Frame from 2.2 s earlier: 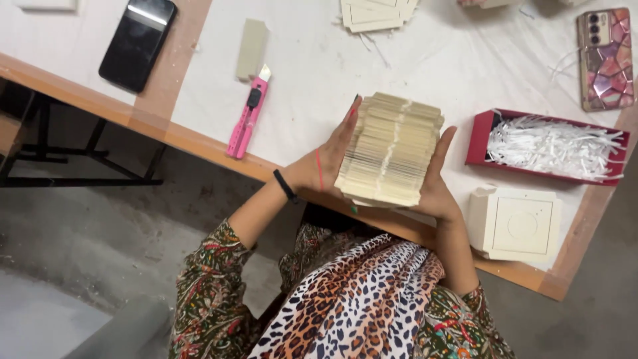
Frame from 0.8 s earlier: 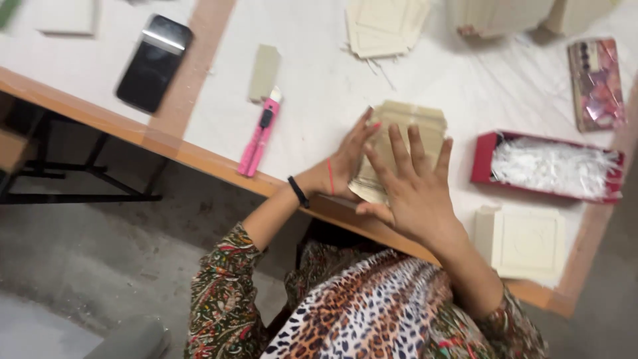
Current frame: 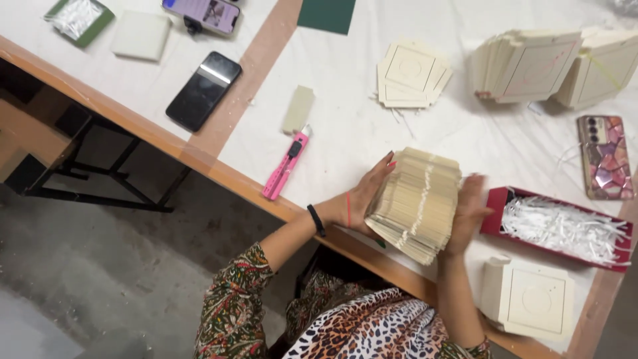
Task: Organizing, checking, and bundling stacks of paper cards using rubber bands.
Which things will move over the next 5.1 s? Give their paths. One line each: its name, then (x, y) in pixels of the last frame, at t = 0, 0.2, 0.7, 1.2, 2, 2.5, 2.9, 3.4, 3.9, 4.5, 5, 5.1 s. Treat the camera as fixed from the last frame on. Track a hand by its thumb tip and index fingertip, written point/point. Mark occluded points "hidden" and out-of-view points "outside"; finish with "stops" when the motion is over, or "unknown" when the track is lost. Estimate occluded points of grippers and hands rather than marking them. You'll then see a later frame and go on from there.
stack of cream paper cards: (417, 199) (413, 201) (409, 196) (408, 189) (414, 180) (415, 177) (415, 175) (415, 172) (418, 165) (422, 169) stops
stack of loose cream paper cards: hidden hidden hidden hidden hidden hidden hidden hidden (386, 221) (393, 212) (427, 228) (427, 229)
red rubber band: (349, 210) (348, 214) (348, 212) (344, 207) (348, 179) (354, 172) (353, 169) (354, 168) (354, 169) (351, 159) (355, 168) (357, 173)
left hand: (379, 246)/(391, 162) (386, 242)/(387, 164) (388, 234)/(381, 160) (383, 232)/(387, 167) (391, 192)/(391, 164) (396, 183)/(394, 159) (391, 187)/(395, 158) (393, 184)/(396, 156) (398, 175)/(402, 123) (395, 183)/(412, 136) (389, 196)/(419, 155) (392, 200)/(409, 137)
right hand: (489, 213)/(478, 179) (470, 209)/(457, 172) (464, 205)/(444, 171) (462, 203)/(462, 165) (386, 228)/(408, 200) (384, 228)/(406, 204) (384, 230)/(405, 204) (382, 233)/(402, 208) (384, 243)/(414, 200) (398, 229)/(413, 194) (430, 256)/(449, 220) (430, 257)/(449, 220)

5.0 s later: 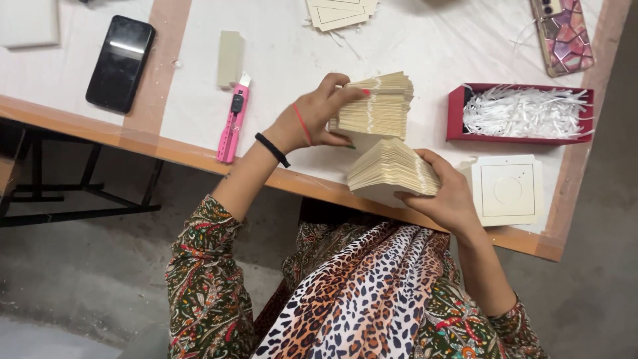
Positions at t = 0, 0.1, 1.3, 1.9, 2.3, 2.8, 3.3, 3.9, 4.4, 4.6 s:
stack of cream paper cards: (373, 108) (373, 108) (280, 121) (301, 147) (280, 149) (299, 142) (289, 136) stops
stack of loose cream paper cards: (392, 168) (393, 168) (379, 114) (389, 122) stops
red rubber band: (302, 124) (306, 129) (241, 180) (248, 187) (254, 182) (257, 187) (253, 180) (243, 183) (249, 181) (249, 178)
left hand: (348, 144)/(364, 91) (352, 147)/(347, 74) (277, 154)/(236, 100) (294, 175)/(273, 126) (297, 170)/(279, 129) (303, 173)/(278, 125) (295, 159)/(270, 125) (294, 168)/(244, 113) (281, 151)/(243, 114) (284, 153)/(257, 117)
right hand: (399, 195)/(413, 153) (400, 196)/(413, 153) (377, 111)/(383, 89) (310, 133)/(322, 40) (267, 158)/(256, 96) (343, 135)/(321, 86) (306, 181)/(323, 79) (304, 162)/(307, 98) (304, 150)/(313, 101) (301, 150)/(310, 102)

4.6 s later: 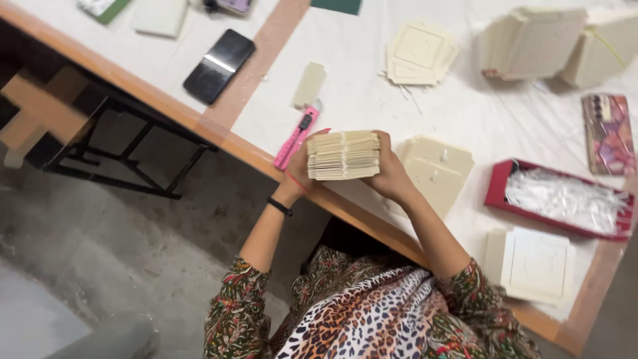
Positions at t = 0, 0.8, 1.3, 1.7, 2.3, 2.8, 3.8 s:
stack of cream paper cards: (344, 156) (429, 161) (433, 164) (418, 129) (386, 127) (348, 100) (340, 100)
red rubber band: (295, 182) (343, 186) (348, 198) (352, 178) (335, 186) (312, 173) (310, 171)
left hand: (333, 169)/(322, 132) (406, 185)/(379, 111) (408, 191)/(405, 137) (402, 159)/(387, 115) (374, 156)/(367, 109) (346, 130)/(321, 86) (340, 125)/(314, 87)
right hand: (349, 172)/(370, 134) (434, 179)/(445, 142) (433, 185)/(449, 144) (362, 193)/(369, 187) (354, 200)/(355, 189) (326, 178)/(331, 177) (324, 178)/(325, 172)

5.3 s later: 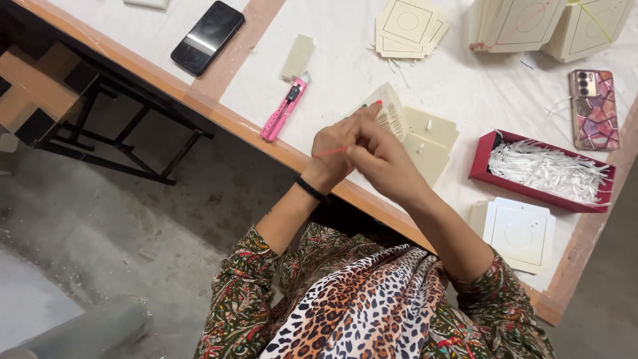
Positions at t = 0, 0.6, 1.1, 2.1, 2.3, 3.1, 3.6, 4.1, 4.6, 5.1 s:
stack of cream paper cards: (387, 112) (413, 197) (405, 168) (398, 191) (393, 188) (383, 177) (387, 173) (434, 156) (449, 158) (441, 163)
red rubber band: (334, 152) (414, 150) (429, 146) (454, 166) (450, 168) (435, 173) (434, 164) (463, 176) (455, 174) (445, 184)
left hand: (370, 134)/(374, 102) (390, 191)/(417, 169) (377, 188)/(394, 144) (372, 203)/(362, 169) (370, 197)/(359, 168) (367, 195)/(348, 159) (366, 189)/(349, 155) (406, 190)/(392, 126) (395, 175)/(383, 104) (355, 143)/(360, 97)
right hand: (348, 149)/(349, 150) (493, 144)/(466, 137) (517, 204)/(461, 161) (492, 204)/(464, 188) (493, 217)/(472, 206) (445, 211)/(433, 209) (425, 206)/(420, 195) (444, 180)/(480, 120) (482, 162)/(477, 134) (482, 167)/(468, 139)

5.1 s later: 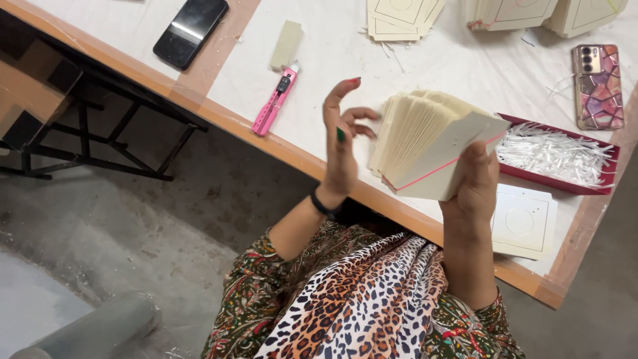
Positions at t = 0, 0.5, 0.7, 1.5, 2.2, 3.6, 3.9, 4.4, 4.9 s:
stack of cream paper cards: (439, 145) (404, 199) (413, 199) (409, 207) (413, 168) (413, 231) (413, 187) (403, 137) (431, 108)
red rubber band: (444, 167) (438, 217) (450, 209) (447, 223) (430, 165) (378, 215) (367, 180) (389, 135) (431, 106)
left hand: (343, 132)/(348, 81) (385, 217)/(389, 144) (389, 232)/(391, 151) (388, 225)/(389, 174) (439, 174)/(454, 196) (394, 223)/(402, 199) (395, 213)/(391, 167) (394, 153)/(377, 129) (416, 117)/(414, 102)
right hand: (481, 146)/(467, 117) (396, 221)/(462, 186) (405, 229)/(483, 183) (405, 243)/(461, 193) (458, 187)/(439, 142) (401, 245)/(435, 211) (418, 223)/(456, 169) (422, 152)/(426, 163) (475, 141)/(470, 140)

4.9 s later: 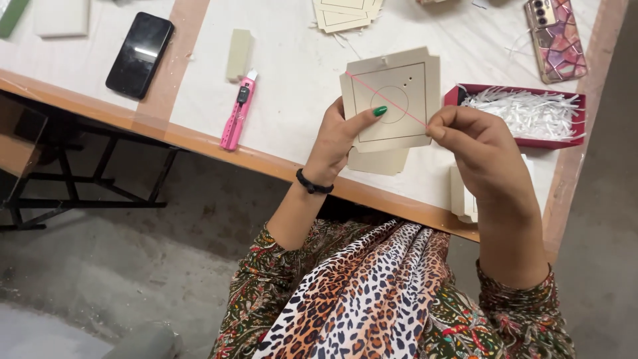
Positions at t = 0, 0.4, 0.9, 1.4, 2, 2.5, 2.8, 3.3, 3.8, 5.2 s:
stack of cream paper cards: (391, 102) (388, 101) (387, 87) (443, 56) (423, 45) (355, 35) (388, 54) (400, 55) (400, 55) outside
red rubber band: (389, 101) (386, 106) (391, 92) (426, 48) (421, 50) (354, 36) (388, 53) (403, 60) (403, 60) outside
card bundle with pale pink band: outside outside outside outside outside outside outside outside outside (408, 21)
left hand: (378, 113)/(375, 96) (376, 117)/(366, 89) (370, 93)/(373, 79) (421, 71)/(420, 50) (403, 54)/(399, 35) (347, 47)/(337, 29) (376, 59)/(365, 47) outside outside (388, 75)/(345, 37)
right hand: (436, 130)/(432, 130) (518, 106)/(512, 103) (449, 119)/(443, 99) (463, 79)/(471, 92) (547, 112)/(543, 107) (521, 13)/outside outside outside outside outside

